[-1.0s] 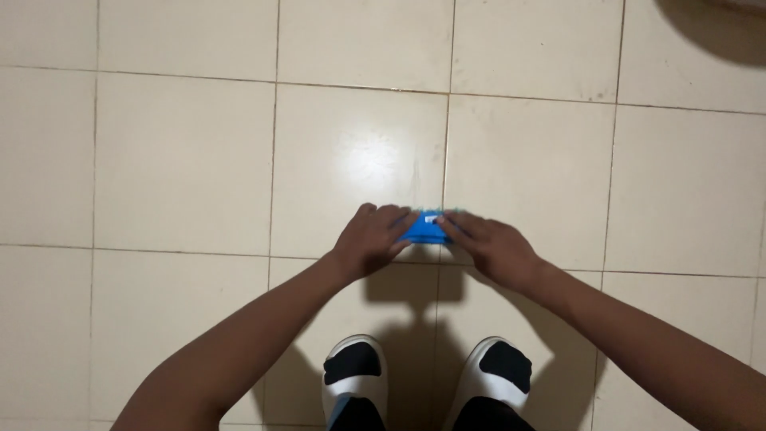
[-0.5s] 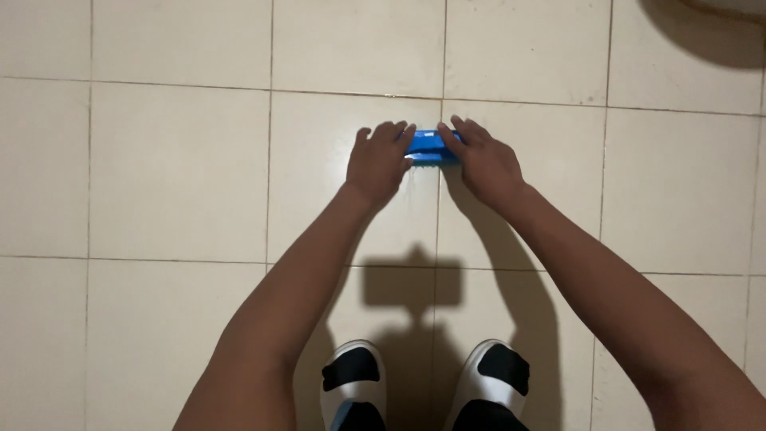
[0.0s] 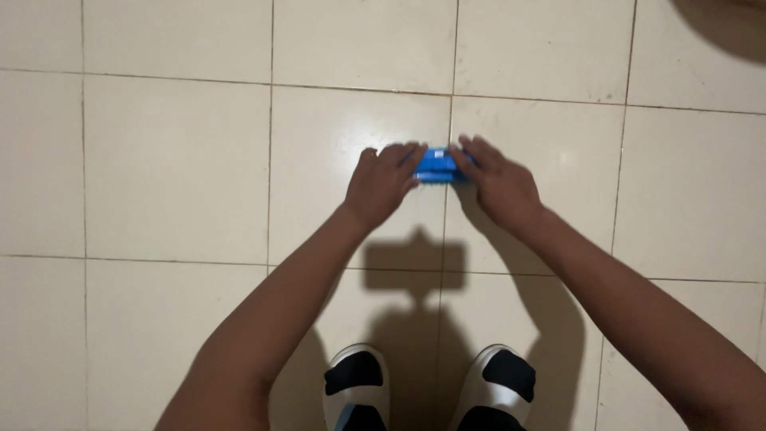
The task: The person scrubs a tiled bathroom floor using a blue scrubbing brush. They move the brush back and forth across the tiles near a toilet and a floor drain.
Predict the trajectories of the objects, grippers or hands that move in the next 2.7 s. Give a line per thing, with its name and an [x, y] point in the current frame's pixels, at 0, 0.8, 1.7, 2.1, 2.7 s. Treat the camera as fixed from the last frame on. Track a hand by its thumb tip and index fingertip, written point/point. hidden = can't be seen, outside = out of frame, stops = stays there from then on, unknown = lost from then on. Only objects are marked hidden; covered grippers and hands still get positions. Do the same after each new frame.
blue scrubbing brush: [438, 165] [440, 215] [455, 208] [461, 173] [379, 151]
left hand: [418, 187]/[427, 148] [420, 232]/[429, 200] [435, 229]/[446, 196] [443, 190]/[448, 152] [368, 174]/[359, 136]
right hand: [484, 178]/[450, 150] [481, 228]/[453, 201] [490, 222]/[467, 196] [485, 179]/[475, 152] [402, 153]/[383, 129]

